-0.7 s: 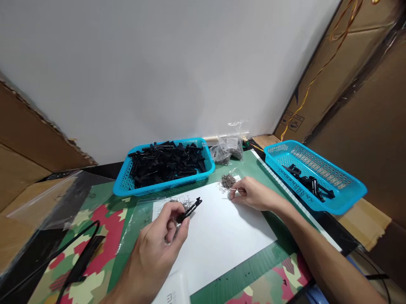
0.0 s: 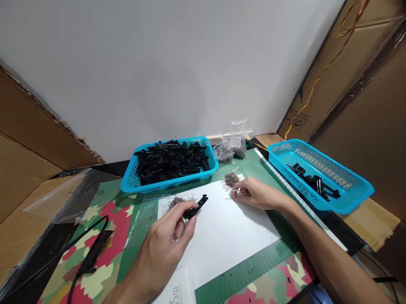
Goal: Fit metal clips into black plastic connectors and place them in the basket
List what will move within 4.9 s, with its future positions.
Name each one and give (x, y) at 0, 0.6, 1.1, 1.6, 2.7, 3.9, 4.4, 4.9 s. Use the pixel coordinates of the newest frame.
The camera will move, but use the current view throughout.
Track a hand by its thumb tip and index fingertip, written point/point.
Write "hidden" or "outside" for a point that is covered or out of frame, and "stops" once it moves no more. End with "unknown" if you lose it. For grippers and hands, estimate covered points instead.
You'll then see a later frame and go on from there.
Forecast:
black plastic connector: (195, 207) (200, 207) (200, 212) (193, 209) (204, 221) (206, 226) (206, 228) (208, 224)
thin metal pin tool: hidden hidden (218, 220) (213, 221) (219, 202) (215, 208) (220, 197) (217, 196)
left hand: (196, 217)/(197, 208) (198, 221)/(207, 217) (205, 227)/(205, 253) (205, 222)/(204, 229) (209, 230)/(215, 238) (209, 236)/(216, 250) (210, 240)/(211, 251) (208, 234)/(204, 254)
right hand: (236, 199)/(234, 200) (232, 197)/(235, 200) (205, 231)/(209, 229) (210, 225)/(203, 228) (212, 206)/(213, 213) (214, 212)/(218, 222) (219, 200)/(214, 209) (213, 197)/(214, 208)

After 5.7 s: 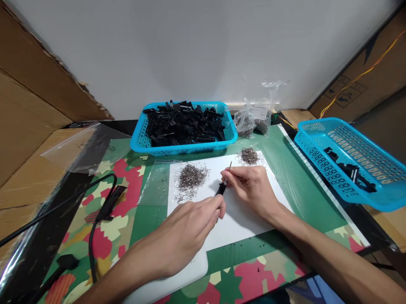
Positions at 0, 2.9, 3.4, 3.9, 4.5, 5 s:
black plastic connector: hidden hidden (198, 148) (187, 177) (182, 182) (184, 167)
thin metal pin tool: (228, 171) hidden hidden hidden (212, 182) (206, 184)
left hand: (218, 210)/(214, 225) (196, 210)/(211, 214) (187, 184)/(192, 174) (190, 181)/(196, 169) (182, 172)/(185, 167) (183, 165)/(179, 166)
right hand: (222, 172)/(226, 188) (201, 130)/(204, 122) (197, 155)/(200, 154) (211, 182)/(206, 177) (213, 183)/(206, 182) (215, 181)/(208, 184)

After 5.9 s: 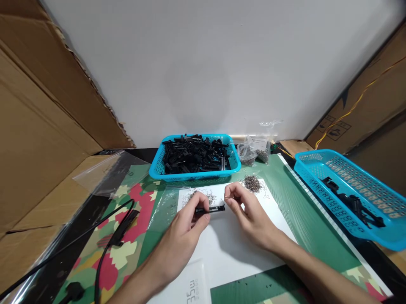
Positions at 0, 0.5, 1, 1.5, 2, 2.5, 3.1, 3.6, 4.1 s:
black plastic connector: (210, 209) (214, 211) (216, 211) (216, 204) (222, 204) (219, 203) (220, 203) (219, 198) (225, 204)
thin metal pin tool: (230, 198) (220, 215) (221, 215) (234, 221) (236, 225) (238, 236) (239, 240) (237, 226) (238, 226)
left hand: (211, 210)/(207, 215) (216, 210)/(215, 228) (214, 212)/(215, 227) (216, 212)/(217, 195) (222, 220)/(223, 196) (220, 220)/(220, 197) (217, 220)/(219, 198) (217, 214)/(219, 193) (215, 214)/(215, 208)
right hand: (228, 198)/(228, 204) (224, 208)/(220, 216) (226, 210)/(219, 215) (229, 206)/(225, 212) (229, 209)/(225, 217) (225, 217)/(221, 224) (226, 220)/(219, 227) (224, 211)/(219, 211) (233, 206)/(225, 213)

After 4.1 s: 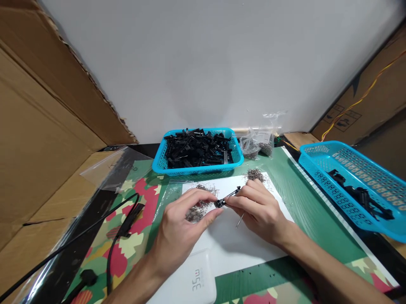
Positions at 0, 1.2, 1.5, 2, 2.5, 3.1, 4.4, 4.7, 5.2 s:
black plastic connector: (227, 197) (224, 214) (224, 214) (224, 217) (225, 210) (221, 200) (220, 201) (225, 197) (225, 198)
thin metal pin tool: (240, 219) (225, 201) (225, 200) (225, 202) (236, 191) hidden hidden (243, 199) (238, 200)
left hand: (218, 207)/(217, 201) (217, 218)/(221, 217) (217, 219)/(221, 219) (215, 220)/(217, 225) (215, 215)/(217, 212) (215, 206)/(210, 204) (221, 212)/(215, 213) (223, 210)/(227, 211) (225, 210)/(227, 216)
right hand: (236, 199)/(227, 205) (221, 197)/(222, 203) (221, 200)/(223, 208) (221, 203)/(222, 214) (232, 190)/(229, 197) (262, 192)/(266, 195) (254, 205)/(259, 209) (235, 211)/(236, 214) (228, 210)/(229, 212)

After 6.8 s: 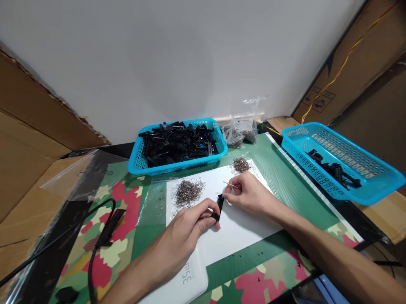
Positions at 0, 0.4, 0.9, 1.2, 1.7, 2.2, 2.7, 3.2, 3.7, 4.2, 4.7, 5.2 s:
black plastic connector: (218, 207) (220, 209) (221, 211) (222, 214) (222, 215) (218, 213) (218, 211) (219, 210) (219, 210) (219, 210) (212, 196) (211, 201)
thin metal pin tool: (230, 185) (228, 188) (225, 189) (225, 193) (229, 193) (225, 193) (226, 189) (227, 184) (228, 181) (225, 190) hidden hidden
left hand: (213, 214)/(219, 222) (216, 218)/(220, 226) (216, 223)/(220, 231) (216, 228)/(222, 236) (213, 226)/(220, 232) (211, 223)/(215, 232) (213, 219)/(214, 233) (214, 219)/(214, 232) (214, 219)/(215, 231) (216, 218)/(215, 231) (210, 217)/(211, 208) unknown
right hand: (229, 197)/(228, 202) (229, 199)/(229, 202) (234, 201)/(231, 205) (236, 201)/(235, 207) (233, 199)/(235, 206) (229, 200)/(235, 208) (231, 173)/(223, 181) (224, 179)/(225, 190) (223, 184)/(225, 196) (223, 189)/(228, 204) (224, 178)/(218, 184) (216, 186)/(212, 189)

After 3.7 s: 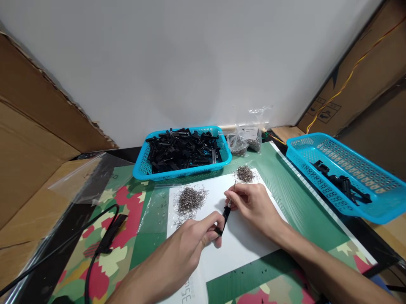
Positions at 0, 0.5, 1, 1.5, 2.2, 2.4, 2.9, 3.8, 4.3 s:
black plastic connector: (223, 220) (223, 220) (216, 205) (215, 210) (343, 152) (371, 174) hidden hidden hidden
thin metal pin tool: (232, 190) (230, 199) hidden hidden hidden hidden hidden (177, 236) (182, 236)
left hand: (218, 229)/(219, 243) (219, 229)/(218, 243) (214, 227)/(214, 217) unknown
right hand: (228, 192)/(229, 205) (227, 198)/(232, 213) (229, 186)/(222, 193) (221, 195)/(216, 198) (342, 145)/(335, 152) (365, 166)/(360, 176) (323, 161)/(314, 160) (181, 235)/(176, 237) (183, 235)/(182, 241)

